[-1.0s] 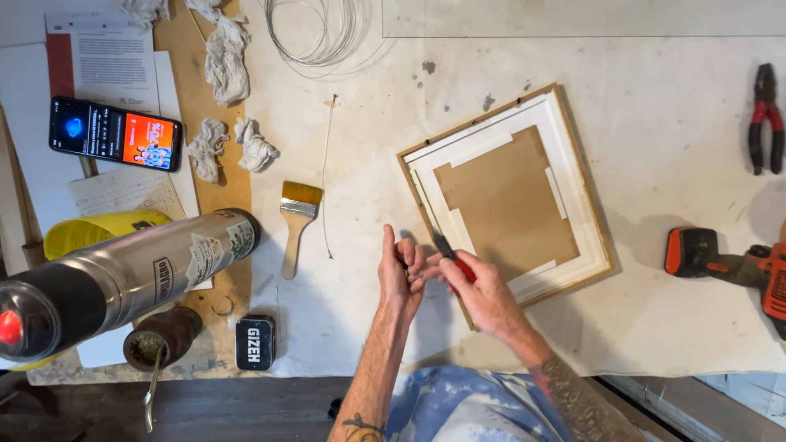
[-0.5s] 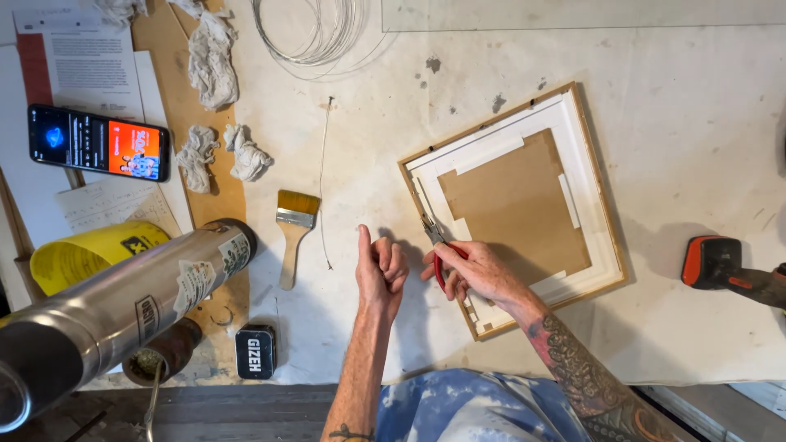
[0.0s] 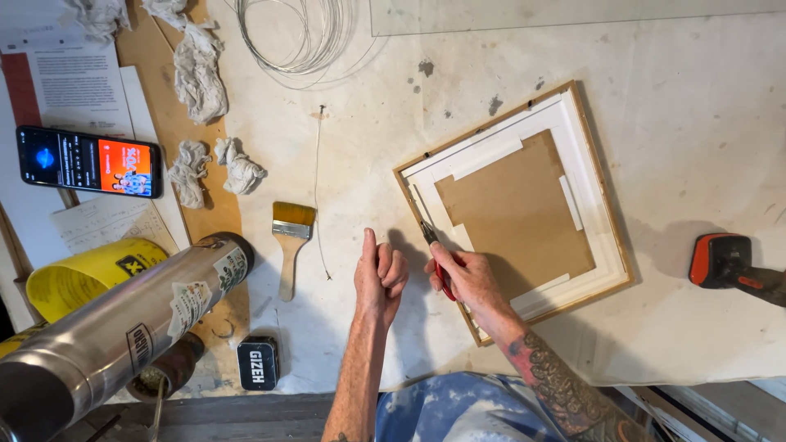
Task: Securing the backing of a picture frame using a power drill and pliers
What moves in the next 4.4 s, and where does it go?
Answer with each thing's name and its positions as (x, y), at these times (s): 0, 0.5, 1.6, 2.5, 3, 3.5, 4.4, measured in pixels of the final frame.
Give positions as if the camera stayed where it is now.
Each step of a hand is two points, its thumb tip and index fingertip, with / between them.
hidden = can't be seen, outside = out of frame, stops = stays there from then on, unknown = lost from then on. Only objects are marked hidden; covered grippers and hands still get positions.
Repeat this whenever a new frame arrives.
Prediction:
small red-handled pliers: (436, 252) (435, 247) (417, 236) (451, 300) (468, 314) (465, 308) (488, 314)
wooden picture frame: (513, 212) (513, 212) (521, 207) (541, 237) (544, 238) (546, 232) (549, 232)
left hand: (364, 231)/(380, 273) (359, 226)/(380, 267) (415, 176)/(397, 182) (427, 253)/(422, 285) (441, 267)/(429, 286) (456, 277)/(441, 292) (457, 277)/(444, 288)
right hand: (432, 245)/(426, 268) (429, 236)/(423, 265) (415, 232)/(398, 258) (431, 309)/(434, 327) (448, 318)/(452, 338) (459, 310)/(457, 330) (469, 318)/(484, 341)

